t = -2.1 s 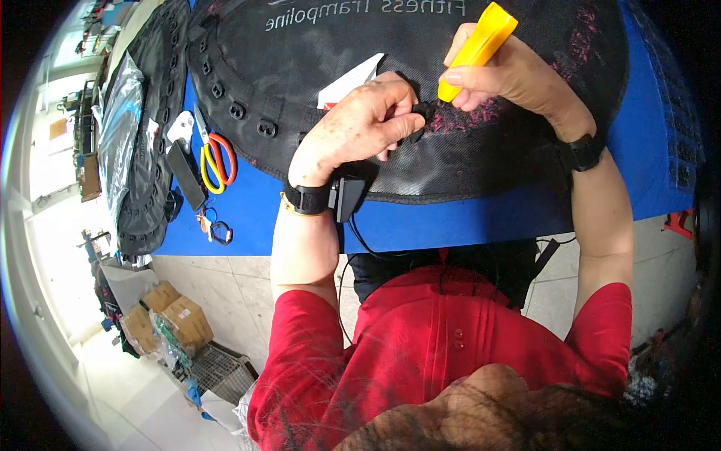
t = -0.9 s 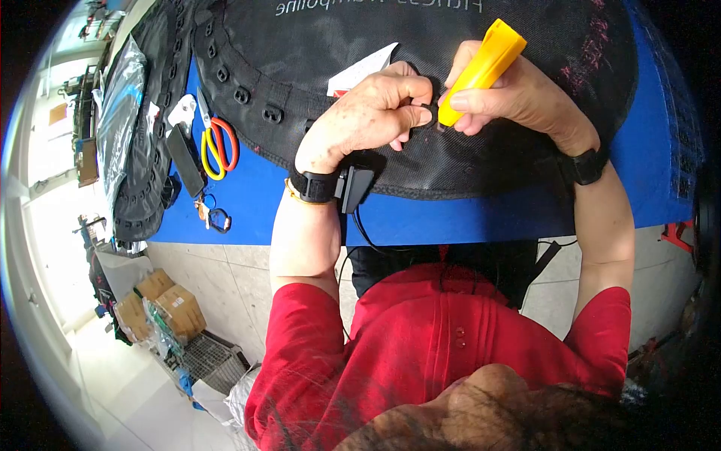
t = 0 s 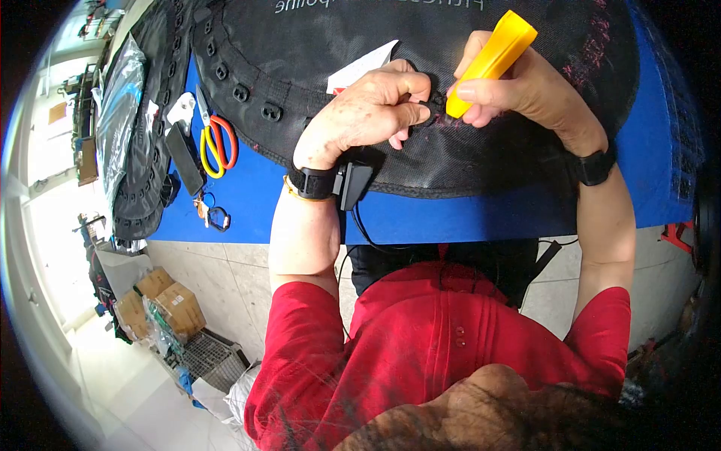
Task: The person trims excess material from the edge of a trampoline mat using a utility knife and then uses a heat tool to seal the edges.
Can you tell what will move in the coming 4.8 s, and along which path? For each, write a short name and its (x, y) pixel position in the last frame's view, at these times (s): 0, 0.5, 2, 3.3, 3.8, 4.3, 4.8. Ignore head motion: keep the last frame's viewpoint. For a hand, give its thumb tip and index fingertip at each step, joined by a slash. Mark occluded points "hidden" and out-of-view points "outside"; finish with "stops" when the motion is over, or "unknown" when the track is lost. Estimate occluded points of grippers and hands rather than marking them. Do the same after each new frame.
yellow utility knife: (492, 62) (484, 70) (500, 53) (497, 50) (496, 49) (514, 35) (517, 22)
right hand: (462, 91)/(462, 82) (452, 106)/(454, 91) (466, 81)/(468, 67) (463, 79)/(465, 65) (463, 76)/(466, 61) (486, 52)/(485, 42) (488, 28)/(485, 15)

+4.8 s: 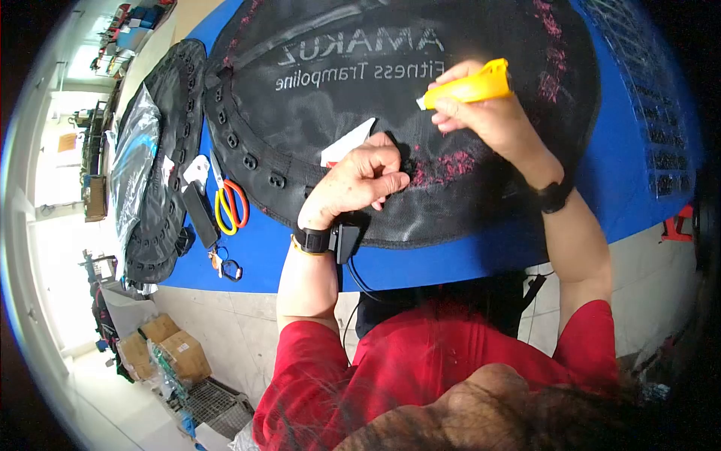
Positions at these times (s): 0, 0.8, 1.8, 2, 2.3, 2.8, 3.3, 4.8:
yellow utility knife: (465, 88) (505, 146) (491, 261) (504, 260) (514, 268) (517, 259) (524, 248) (496, 250)
left hand: (409, 181)/(384, 185) (409, 184)/(382, 189) (411, 197)/(400, 196) (418, 201)/(403, 209) (419, 195)/(400, 204) (426, 189)/(406, 193) (428, 189)/(414, 199) (424, 197)/(416, 208)
right hand: (440, 100)/(439, 88) (476, 150)/(476, 129) (479, 263)/(481, 246) (488, 262)/(495, 245) (494, 273)/(506, 251) (495, 266)/(517, 236) (499, 254)/(516, 230) (474, 257)/(482, 228)

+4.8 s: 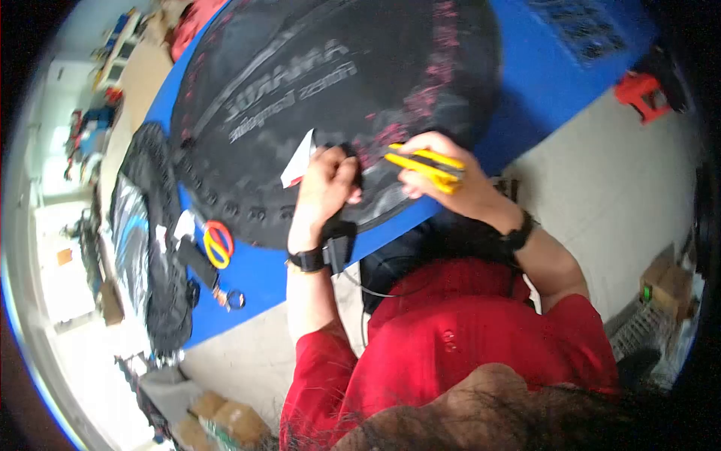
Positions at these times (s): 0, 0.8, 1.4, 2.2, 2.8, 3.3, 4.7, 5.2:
yellow utility knife: (427, 168) (390, 171) (390, 181) (392, 194) (394, 192) (398, 174) (392, 183) (392, 192)
left hand: (354, 159)/(353, 172) (350, 163)/(343, 173) (351, 163)/(342, 176) (351, 161)/(341, 175) (355, 162)/(356, 154) (347, 158)/(346, 160) stops
right hand: (408, 182)/(405, 156) (377, 178)/(379, 148) (379, 187)/(378, 158) (380, 199)/(381, 173) (378, 202)/(382, 168) (382, 180)/(386, 151) (377, 185)/(380, 157) (377, 194)/(380, 168)

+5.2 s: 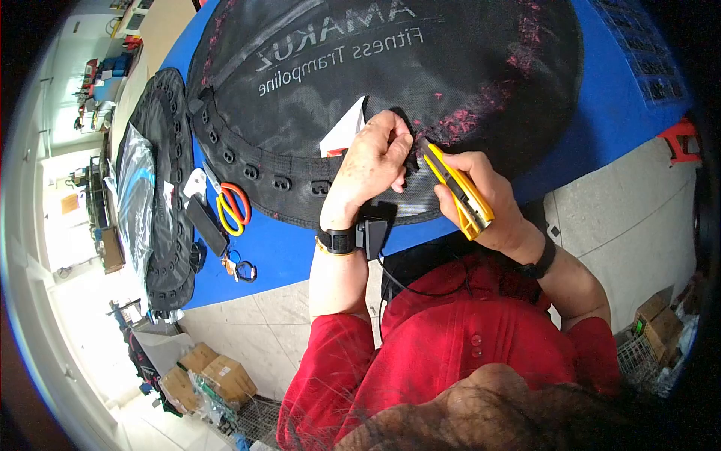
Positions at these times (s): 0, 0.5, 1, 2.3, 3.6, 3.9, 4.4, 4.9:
yellow utility knife: (457, 191) (462, 198) (486, 192) (555, 134) (553, 136) (554, 136) (555, 141) (556, 145)
left hand: (411, 139)/(403, 141) (412, 137)/(404, 143) (412, 138)/(405, 141) outside outside outside (325, 255)/(299, 239) (354, 234)/(322, 209)
right hand: (438, 189)/(449, 161) (444, 199)/(453, 171) (465, 193)/(476, 165) (540, 128)/(543, 108) (539, 131)/(544, 111) (538, 131)/(544, 112) (539, 136)/(544, 116) (543, 138)/(548, 120)

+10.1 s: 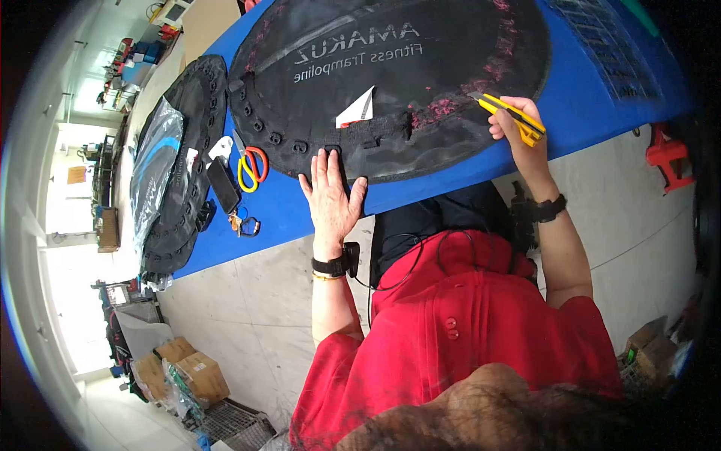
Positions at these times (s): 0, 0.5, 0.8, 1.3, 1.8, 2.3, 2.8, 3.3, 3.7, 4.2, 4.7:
yellow utility knife: (511, 117) (512, 117) (510, 117) (510, 116) (508, 114) (512, 118) (507, 119) (504, 117) (498, 128) (484, 136) (488, 123)
right hand: (500, 111)/(502, 100) (500, 113)/(500, 101) (499, 113)/(499, 101) (498, 111)/(499, 101) (498, 108)/(497, 101) (502, 114)/(503, 102) (496, 121)/(497, 107) (491, 121)/(493, 101) (489, 141)/(483, 115) (494, 139)/(479, 120) (487, 130)/(488, 100)

